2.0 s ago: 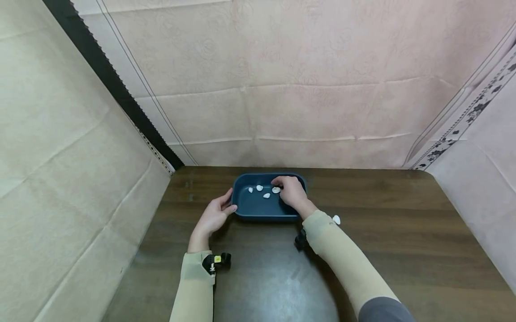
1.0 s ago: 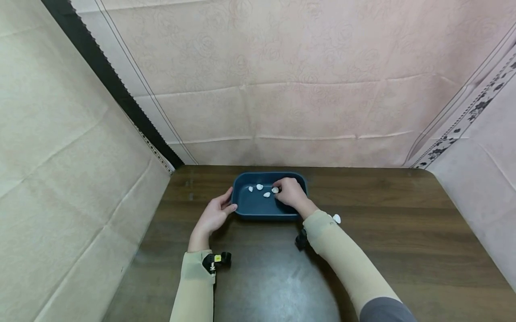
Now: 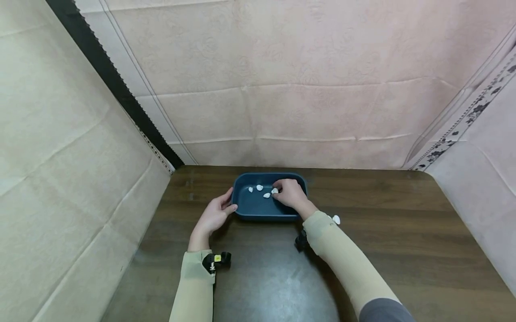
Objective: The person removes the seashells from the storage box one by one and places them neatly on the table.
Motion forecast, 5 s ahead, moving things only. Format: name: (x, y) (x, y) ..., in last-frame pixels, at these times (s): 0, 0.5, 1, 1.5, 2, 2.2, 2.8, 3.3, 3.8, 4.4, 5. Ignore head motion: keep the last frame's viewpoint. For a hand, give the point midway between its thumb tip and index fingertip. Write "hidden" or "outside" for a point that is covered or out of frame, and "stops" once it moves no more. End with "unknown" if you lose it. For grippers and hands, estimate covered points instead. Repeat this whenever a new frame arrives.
white seashell: (275, 191) (276, 186) (297, 195) (331, 203) (346, 215) (347, 219) stops
right hand: (271, 190) (273, 185) (294, 195) (328, 202) (344, 214) stops

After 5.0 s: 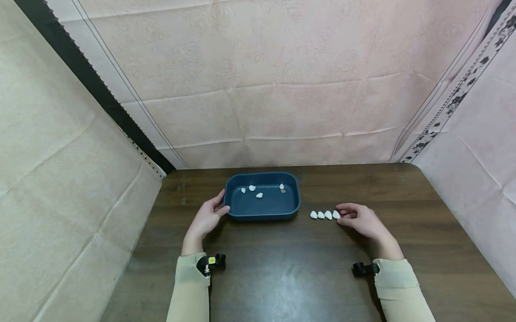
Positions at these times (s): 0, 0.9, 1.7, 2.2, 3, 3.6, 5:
white seashell: (252, 188) (252, 188) (252, 188) (250, 188) (251, 190) (251, 191) (287, 186)
right hand: (335, 214) (318, 194) (256, 187) (249, 187) (247, 191) (248, 192) (285, 185)

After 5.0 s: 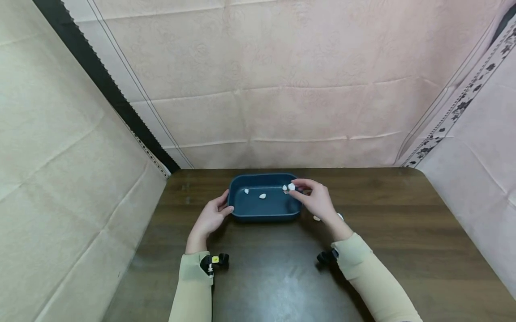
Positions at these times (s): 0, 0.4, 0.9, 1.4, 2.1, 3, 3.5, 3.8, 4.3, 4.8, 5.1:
white seashell: (291, 187) (316, 191) (338, 204) (349, 213) (348, 217) stops
right hand: (289, 187) (314, 191) (336, 204) (345, 213) (344, 218) (344, 217) (346, 215) (350, 212) (340, 206) (295, 198) (269, 194)

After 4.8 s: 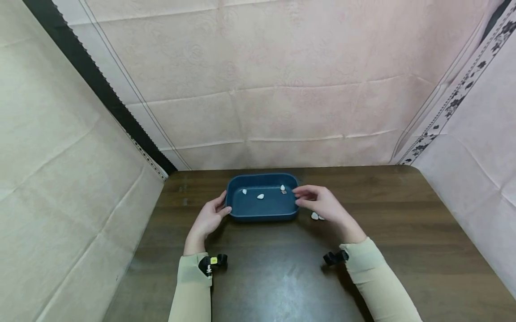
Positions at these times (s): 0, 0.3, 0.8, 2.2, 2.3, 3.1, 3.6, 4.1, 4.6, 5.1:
white seashell: (260, 196) (260, 196) (260, 196) (260, 198) (260, 197) (261, 190) (270, 188) (292, 190) (308, 195) (320, 200)
right hand: (293, 197) (267, 194) (259, 194) (257, 200) (257, 199) (258, 191) (267, 189) (288, 191) (304, 195) (316, 200)

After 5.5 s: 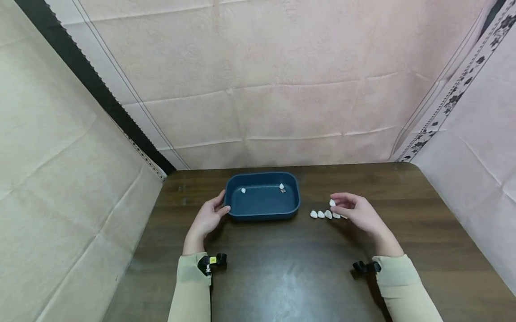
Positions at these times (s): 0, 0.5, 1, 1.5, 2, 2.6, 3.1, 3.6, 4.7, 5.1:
white seashell: (332, 203) (348, 209) (353, 213) stops
small white seashell: (281, 186) (281, 186) (281, 186) (281, 186) (281, 186) (281, 186) (281, 186) (281, 186) (270, 190) (266, 192)
right hand: (329, 203) (344, 209) (349, 213) (348, 215) (348, 215) (348, 215) (346, 203) (302, 192) (266, 186) (262, 187)

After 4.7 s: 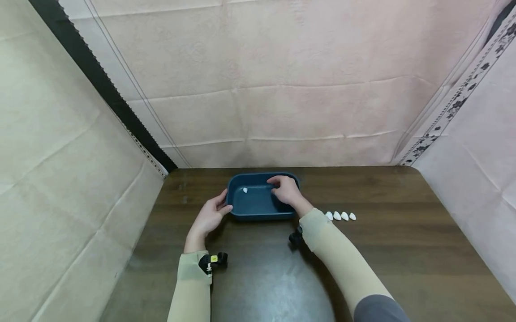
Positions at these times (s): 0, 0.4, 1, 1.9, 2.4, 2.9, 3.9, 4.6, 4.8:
small white seashell: (271, 191) (267, 192) (268, 193) (268, 194) (266, 193) (265, 185) (307, 196) (348, 205) (357, 210)
right hand: (268, 186) (264, 187) (264, 193) (264, 195) (263, 194) (262, 185) (304, 196) (344, 206) (353, 211)

